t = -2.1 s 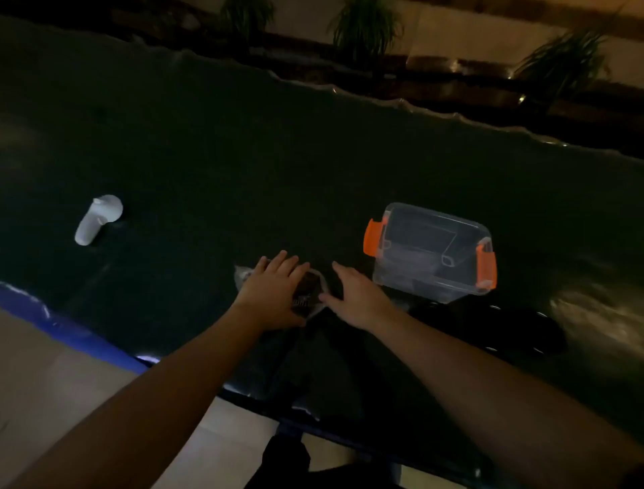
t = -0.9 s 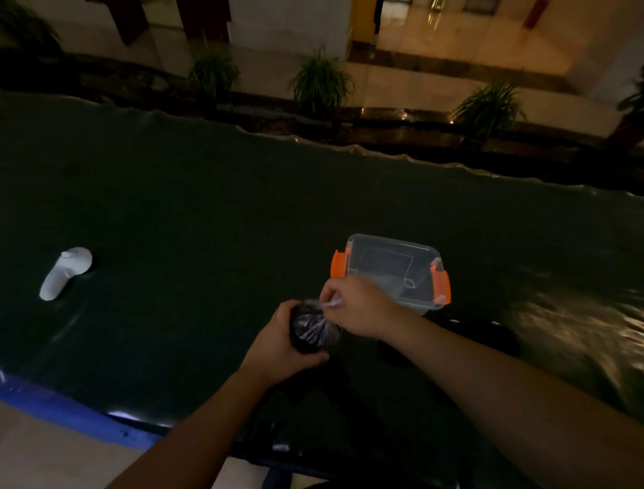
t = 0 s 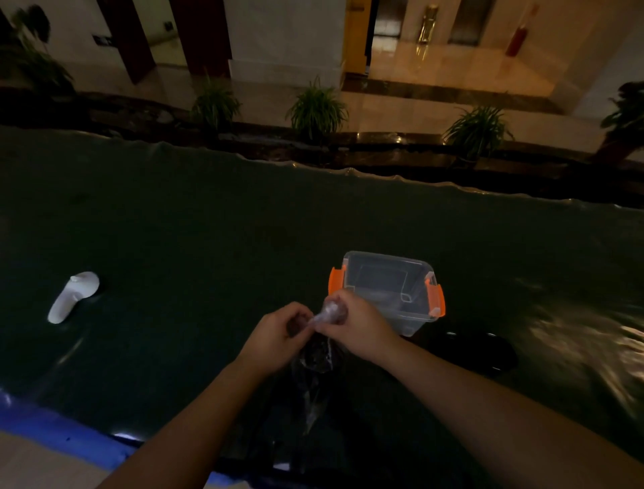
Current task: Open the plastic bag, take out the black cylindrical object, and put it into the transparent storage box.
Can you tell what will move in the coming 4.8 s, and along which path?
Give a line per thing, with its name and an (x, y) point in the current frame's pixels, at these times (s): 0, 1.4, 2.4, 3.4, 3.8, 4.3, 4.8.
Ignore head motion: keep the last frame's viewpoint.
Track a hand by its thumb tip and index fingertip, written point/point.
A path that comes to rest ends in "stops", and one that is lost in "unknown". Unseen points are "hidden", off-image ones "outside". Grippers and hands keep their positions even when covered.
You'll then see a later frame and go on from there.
clear plastic bag: (318, 361) (322, 367) (326, 367) (337, 369) (343, 372) (326, 374) (334, 366)
left hand: (317, 329)/(318, 321) (298, 336)/(304, 320) (321, 334)/(304, 346) (317, 348)/(313, 311) (329, 323)/(325, 330) (307, 413)/(292, 348) (341, 406)/(322, 349)
right hand: (316, 325)/(320, 303) (355, 335)/(345, 325) (337, 327)/(338, 331) (373, 362)/(368, 344) (369, 360)/(360, 320) (339, 374)/(341, 317) (327, 373)/(322, 343)

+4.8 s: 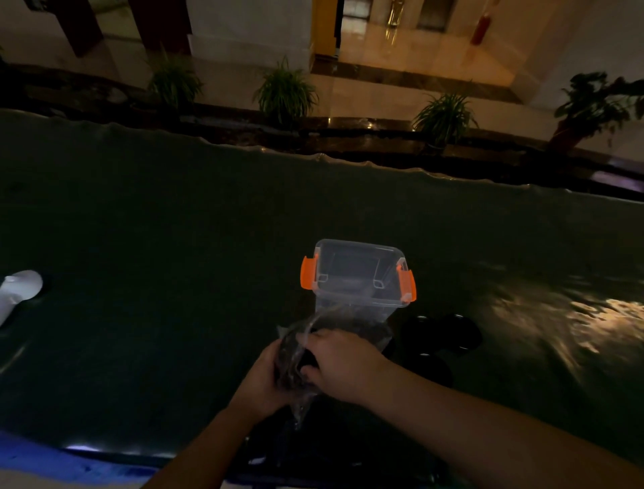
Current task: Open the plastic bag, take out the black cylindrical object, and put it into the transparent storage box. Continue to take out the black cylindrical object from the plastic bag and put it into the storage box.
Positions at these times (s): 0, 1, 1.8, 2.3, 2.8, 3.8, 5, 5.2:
clear plastic bag: (307, 358) (302, 371) (300, 364) (330, 358) stops
black ribbed cylindrical stack: (304, 361) (288, 367) (315, 356) (350, 247) (347, 244) (341, 274) (332, 279) (332, 279)
black ribbed cylindrical stack: hidden (283, 378) (284, 363) (317, 349) stops
left hand: (315, 397)/(295, 340) (307, 395)/(286, 349) (313, 388)/(282, 340) (303, 253)/(294, 249) (346, 242)/(334, 231) (293, 264)/(295, 259) (262, 322)/(257, 303) (263, 339)/(259, 313)
right hand: (300, 367)/(294, 336) (300, 409)/(285, 348) (319, 394)/(293, 320) (345, 287)/(333, 224) (338, 274)/(346, 213) (326, 276)/(336, 274) (338, 258)/(347, 245) (340, 289)/(340, 287)

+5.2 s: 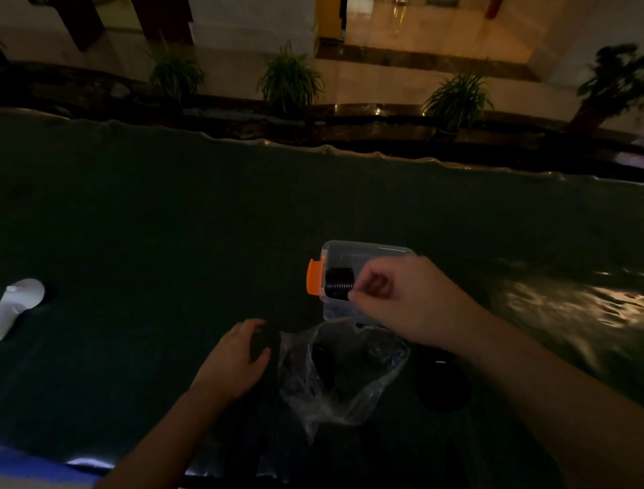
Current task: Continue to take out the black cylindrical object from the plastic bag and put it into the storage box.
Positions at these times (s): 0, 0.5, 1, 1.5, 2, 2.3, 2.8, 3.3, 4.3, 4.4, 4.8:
clear plastic bag: (338, 373) (316, 381) (312, 360) (310, 370) (305, 374) (309, 372) (315, 376) (330, 362) (341, 373) (345, 372) (362, 366)
black ribbed cylindrical stack: (323, 363) (294, 379) (287, 385) (288, 385) (290, 373) (293, 374) (299, 378) (309, 373) (318, 374) (320, 373) (340, 364)
left hand: (268, 352)/(263, 323) (279, 395)/(269, 351) (301, 409)/(280, 340) (283, 389)/(277, 355) (270, 395)/(269, 365) (308, 403)/(291, 353) (305, 398)/(293, 366) (313, 394)/(299, 360) (310, 383)/(310, 380) (306, 386)/(308, 383) (327, 386)/(329, 388)
right hand: (347, 307)/(347, 305) (309, 407)/(290, 344) (307, 414)/(286, 348) (306, 419)/(277, 348) (293, 409)/(275, 348) (302, 406)/(274, 345) (303, 407)/(280, 346) (319, 405)/(300, 342) (310, 409)/(306, 339) (311, 401)/(310, 338) (327, 378)/(338, 334)

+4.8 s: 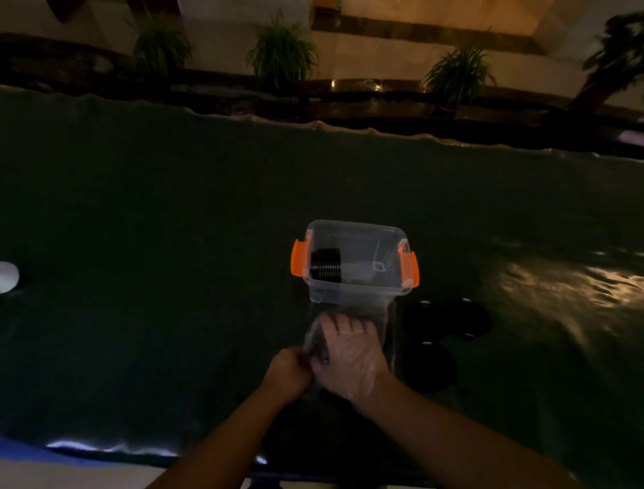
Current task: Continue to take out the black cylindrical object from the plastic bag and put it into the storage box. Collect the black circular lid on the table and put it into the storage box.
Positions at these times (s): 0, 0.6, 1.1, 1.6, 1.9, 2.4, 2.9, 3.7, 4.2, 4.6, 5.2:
clear plastic bag: (347, 348) (346, 355) (313, 342) (318, 350) (318, 350) (318, 350) (318, 350) (318, 350) (318, 360) (303, 362) (264, 338)
black ribbed cylindrical stack: (324, 347) (344, 351) (387, 285) (360, 246) (357, 260) (353, 266) (341, 269) (352, 267) stops
left hand: (312, 368)/(314, 371) (300, 354)/(301, 353) (265, 364)/(242, 315) (329, 299)/(296, 246) (329, 289)/(305, 239) (330, 294)/(311, 233) (322, 295)/(300, 234) (346, 296)/(318, 240) (356, 391)/(342, 327) (259, 360)/(245, 346) (253, 332)/(225, 313)
right hand: (311, 361)/(323, 317) (333, 376)/(348, 311) (367, 321)/(402, 255) (342, 258)/(371, 224) (342, 265)/(370, 237) (339, 275)/(356, 248) (336, 282)/(344, 244) (350, 271)/(366, 223) (449, 324)/(469, 268) (463, 355)/(476, 305) (443, 361)/(457, 322)

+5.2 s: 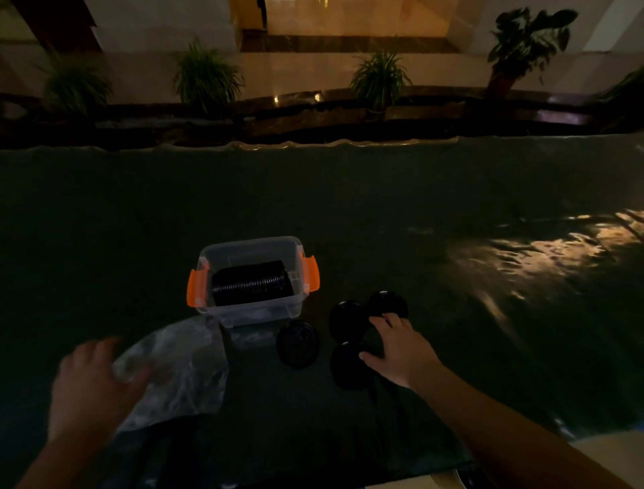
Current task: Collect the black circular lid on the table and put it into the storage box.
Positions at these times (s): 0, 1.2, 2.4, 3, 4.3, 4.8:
black circular lid: (298, 344) (352, 322) (350, 325) (343, 331) (358, 306) (287, 240)
black circular lid: (348, 320) (348, 320) (350, 330) (344, 335) (360, 307) (292, 241)
black circular lid: (386, 308) (386, 308) (384, 306) (356, 320) (363, 305) (293, 239)
black circular lid: (352, 365) (386, 361) (381, 305) (358, 317) (365, 304) (298, 239)
left hand: (159, 369)/(128, 356) (362, 351)/(345, 303) (365, 358)/(334, 299) (329, 317)/(333, 320) (349, 304)/(348, 292) (287, 281)/(290, 263)
right hand: (358, 357)/(370, 316) (379, 378)/(395, 339) (374, 331)/(386, 281) (353, 344)/(356, 291) (356, 320)/(364, 301) (284, 253)/(289, 238)

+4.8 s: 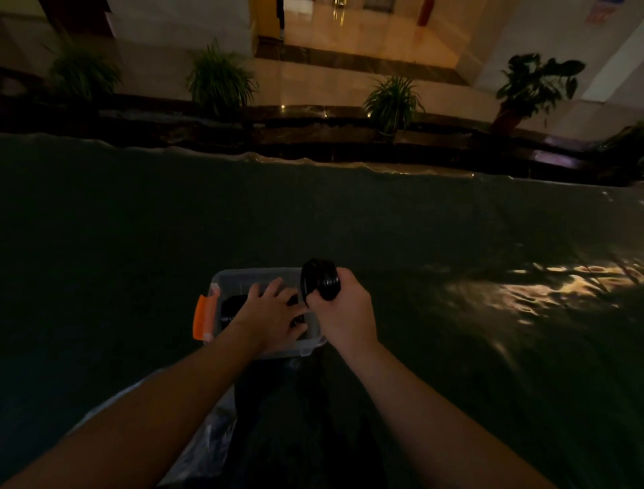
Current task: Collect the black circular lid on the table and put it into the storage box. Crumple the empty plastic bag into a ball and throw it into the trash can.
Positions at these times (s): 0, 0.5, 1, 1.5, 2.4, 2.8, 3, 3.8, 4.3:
clear plastic bag: (186, 434) (186, 434) (186, 434) (186, 434) (144, 429) (164, 434) (168, 433) (105, 485) outside
black circular lid: (315, 279) (296, 291) (295, 309) (289, 314) (296, 318) (296, 318) (296, 318) hidden hidden
black circular lid: (318, 279) (298, 290) (296, 309) (290, 314) (299, 319) (299, 319) (299, 319) hidden hidden
black circular lid: (322, 279) (302, 289) (298, 307) (293, 312) (304, 318) (304, 318) (304, 318) hidden hidden
black circular lid: (326, 279) (305, 288) (301, 306) (295, 311) (307, 318) (307, 318) (307, 318) hidden hidden
left hand: (307, 322)/(310, 299) (293, 324)/(296, 300) (285, 326)/(282, 305) (277, 326)/(276, 294) (115, 445)/(127, 404) (140, 474)/(133, 390) (135, 444)/(130, 387) (55, 425)/(59, 441) outside
right hand: (310, 293)/(318, 278) (295, 297)/(301, 285) (295, 313)/(313, 296) (285, 331)/(293, 315) (129, 434)/(148, 382) (171, 433)/(199, 376) (195, 422)/(217, 372) (226, 457)/(232, 470) (226, 380)/(240, 351)

